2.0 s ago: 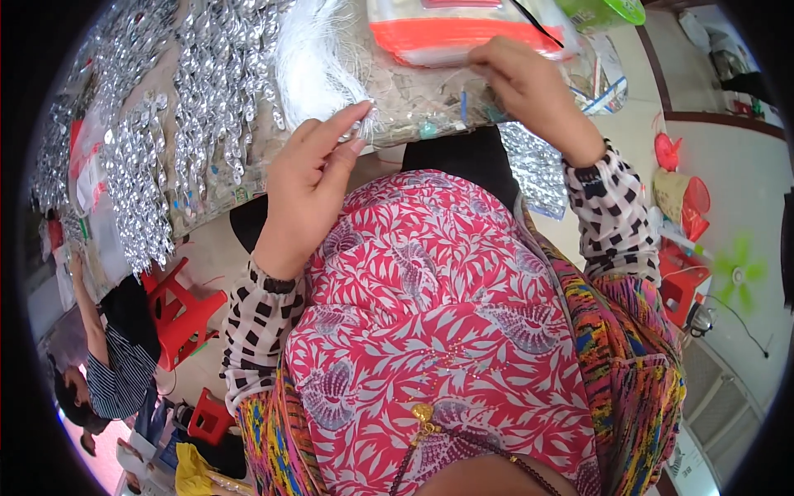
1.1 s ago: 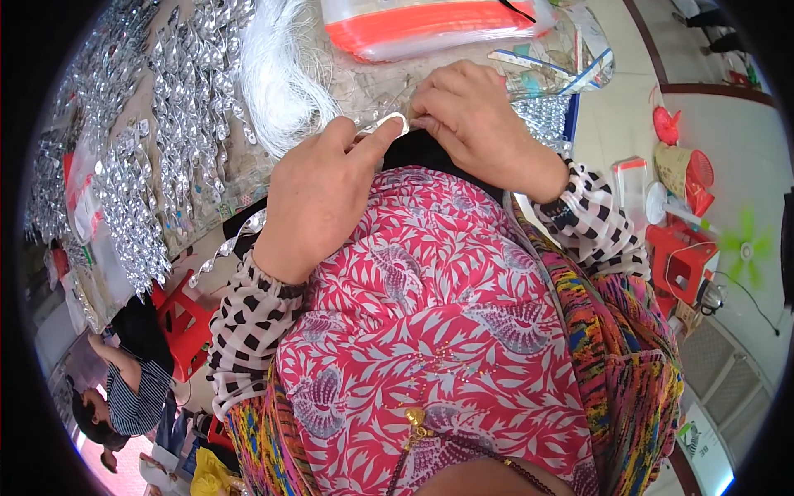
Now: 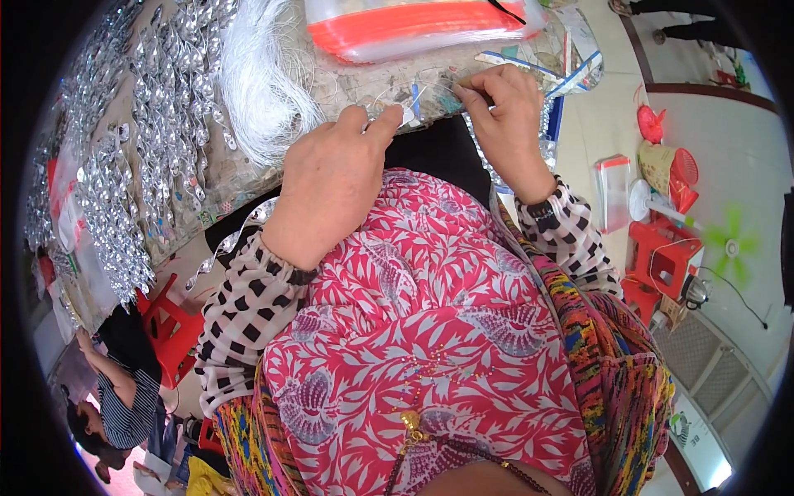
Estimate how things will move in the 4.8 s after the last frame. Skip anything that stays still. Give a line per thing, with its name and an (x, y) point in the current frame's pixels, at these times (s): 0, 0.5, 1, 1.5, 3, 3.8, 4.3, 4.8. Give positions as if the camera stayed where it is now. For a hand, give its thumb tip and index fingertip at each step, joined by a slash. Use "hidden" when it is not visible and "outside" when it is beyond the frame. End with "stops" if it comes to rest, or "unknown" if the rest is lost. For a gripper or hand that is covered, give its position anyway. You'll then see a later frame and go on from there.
twisted silver metal strip: (263, 212) (263, 215) (360, 125) (307, 242) (288, 184) (260, 165) (241, 253) (207, 274)
short white string: (417, 97) (389, 97) (418, 84) (321, 182) (304, 171) (242, 151) (274, 193) (295, 213)
left hand: (370, 150)/(391, 116) (370, 151)/(389, 119) (351, 144)/(360, 111) (284, 246)/(302, 222) (274, 186)/(283, 179) (246, 183)/(249, 166) (260, 184)/(274, 185) (286, 208)/(298, 209)
right hand: (465, 90)/(471, 87) (456, 89)/(456, 82) (458, 82)/(458, 78) (325, 139)/(337, 139) (320, 164)/(324, 186) (302, 179)/(272, 173) (289, 167)/(273, 145) (304, 204)/(282, 175)

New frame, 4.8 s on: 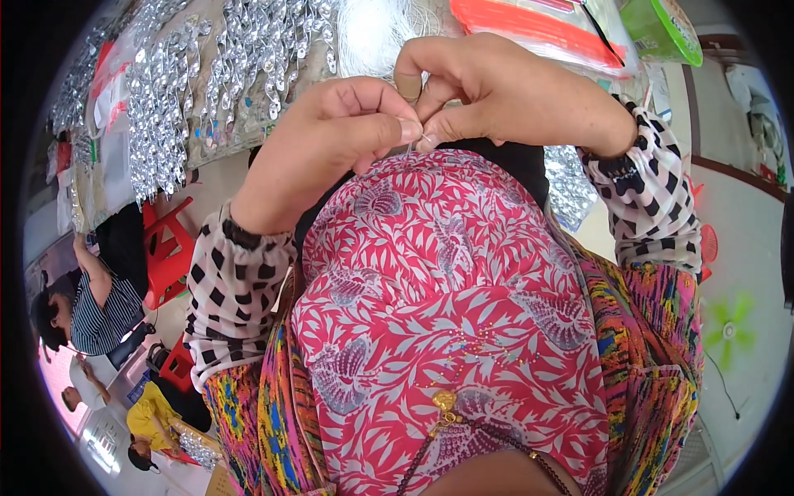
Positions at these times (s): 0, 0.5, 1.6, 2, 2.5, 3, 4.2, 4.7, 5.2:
twisted silver metal strip: (286, 167) (238, 177) (300, 168) (316, 167) (140, 140) hidden hidden hidden hidden
twisted silver metal strip: hidden hidden hidden hidden hidden hidden hidden (170, 18) (336, 44)
short white string: (413, 139) (397, 96) (415, 35) (421, 16) hidden hidden hidden hidden hidden
left hand: (410, 129)/(416, 137) (368, 118)/(368, 114) (354, 170)/(360, 181) (299, 194)/(324, 202) (133, 115)/(130, 113) (139, 105)/(132, 100) (223, 66)/(218, 47) (162, 48)/(167, 25) (227, 134)/(224, 113)
right hand: (426, 135)/(414, 99) (411, 84)/(412, 42) outside outside (428, 39)/(421, 24) (485, 57)/(480, 52) (465, 89)/(458, 84) (465, 94)/(456, 89) (493, 18)/(475, 10)

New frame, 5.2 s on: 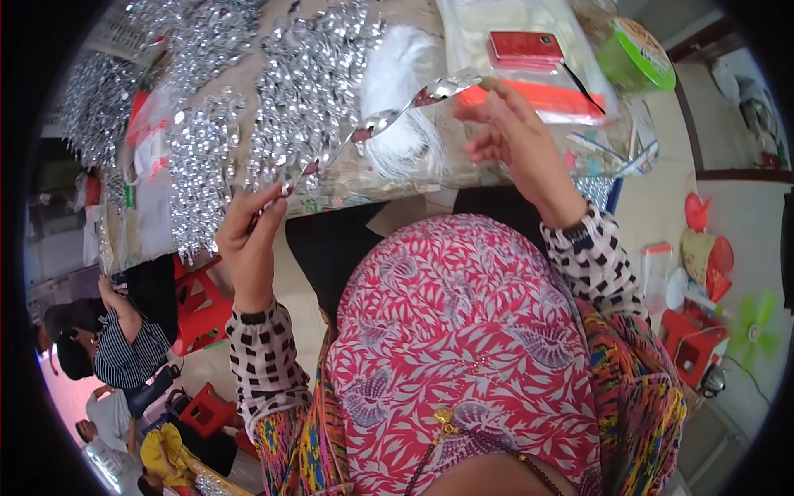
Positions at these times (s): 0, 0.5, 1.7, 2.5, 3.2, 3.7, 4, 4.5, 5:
twisted silver metal strip: (366, 130) (372, 232) (352, 192) (374, 143) (389, 156) (400, 163) (403, 162) (409, 165) (418, 171)
short white string: hidden hidden hidden (412, 151) (415, 185) (420, 160) (421, 155) (420, 157) (426, 188)
left hand: (278, 205)/(275, 186) (363, 251)/(352, 217) (368, 208)/(372, 207) (397, 167)/(399, 165) (394, 179)/(403, 177) (386, 179)/(401, 175) (390, 182)/(404, 175) (399, 185)/(409, 173) (413, 195)/(417, 166)
right hand: (489, 101)/(474, 91) (424, 194)/(420, 188) (427, 141)/(419, 136) (428, 149)/(414, 138) (434, 191)/(432, 187) (430, 173)/(425, 166) (430, 170)/(425, 164) (428, 167)/(425, 157) (434, 168)/(438, 142)

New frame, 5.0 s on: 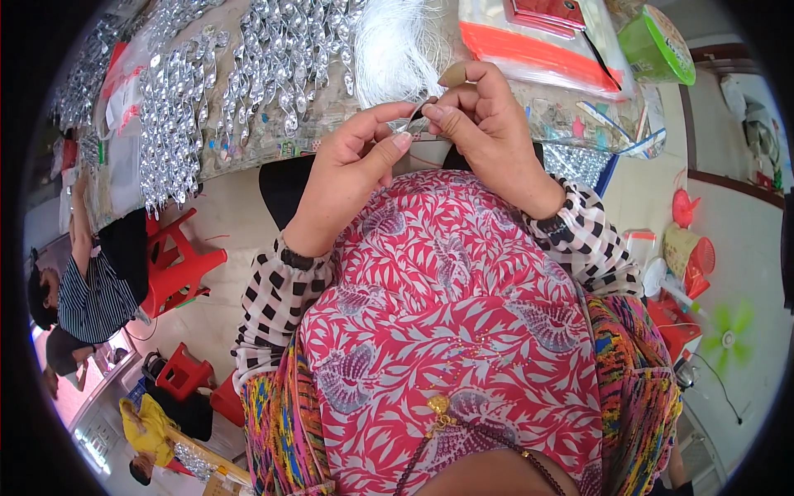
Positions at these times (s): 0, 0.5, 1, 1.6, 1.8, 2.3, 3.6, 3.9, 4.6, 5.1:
twisted silver metal strip: (414, 114) (412, 109) (447, 98) (347, 147) (351, 147) (362, 135) (355, 141) (352, 141) (358, 226) hidden
short white string: (422, 134) (418, 134) (506, 86) (522, 108) (518, 107) (540, 107) (512, 102) (545, 104) (381, 164) (402, 141)
left hand: (406, 140)/(413, 109) (402, 134)/(412, 100) (436, 115)/(452, 85) (471, 135)/(507, 118) (475, 141)/(509, 122) (491, 122)/(514, 104) (485, 126)/(507, 110) (483, 122)/(501, 104) (341, 215)/(359, 220) (379, 142)/(404, 152)
right hand: (433, 111)/(441, 85) (441, 122)/(440, 97) (570, 97)/(564, 80) (540, 119)/(535, 101) (534, 127)/(534, 114) (566, 122)/(572, 121) (559, 130)/(560, 124) (571, 117)/(572, 120) (402, 112)/(411, 114) (424, 122)/(425, 116)

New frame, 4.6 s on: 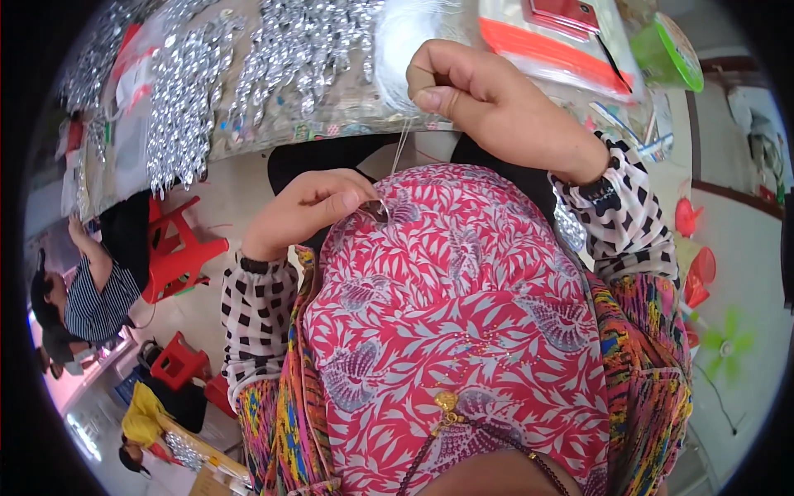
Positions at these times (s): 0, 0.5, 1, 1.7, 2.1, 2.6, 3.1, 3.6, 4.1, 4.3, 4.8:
short white string: (401, 146) (425, 123) (427, 117) (426, 126) (415, 95) (403, 106) (411, 142) (427, 165) (411, 110) (472, 58) (469, 36)
left hand: (355, 198)/(372, 205) (401, 123)/(424, 136) (406, 123)/(417, 122) (411, 135)/(414, 136) (387, 116)/(398, 109) (394, 124)/(401, 119) (403, 137)/(406, 139) (422, 156)/(424, 159) (391, 126)/(391, 129) (387, 135)/(387, 138) (381, 151)/(392, 150)
right hand: (425, 96)/(433, 99) (448, 106)/(451, 99) (464, 81)/(446, 69) (454, 130)/(442, 125) (461, 96)/(438, 108) (443, 145)/(415, 125) (437, 139)/(428, 115) (439, 154)/(425, 128) (428, 99)/(430, 65) (503, 45)/(515, 17) (495, 32)/outside

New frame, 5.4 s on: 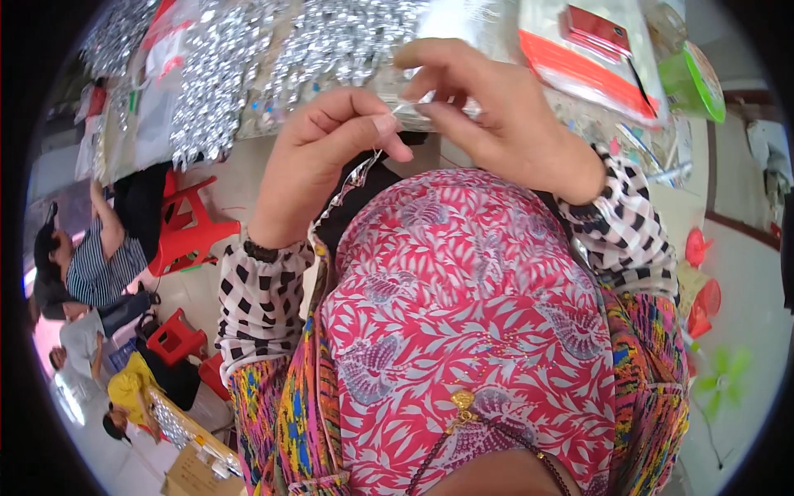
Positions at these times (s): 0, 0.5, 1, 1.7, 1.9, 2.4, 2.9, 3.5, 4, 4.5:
twisted silver metal strip: (356, 177) (140, 197) (82, 238) (87, 333) (85, 340) (87, 327) (93, 337) (106, 333) (107, 323) (83, 299)
right hand: (437, 106)/(406, 63) (517, 54)/(515, 27) (538, 33)/(536, 10) (545, 38)/(541, 18) (546, 37)/(541, 18) (547, 36)/(541, 19) (549, 37)/(544, 20) (548, 35)/(542, 21) (550, 37)/(542, 25) (554, 40)/(548, 28)

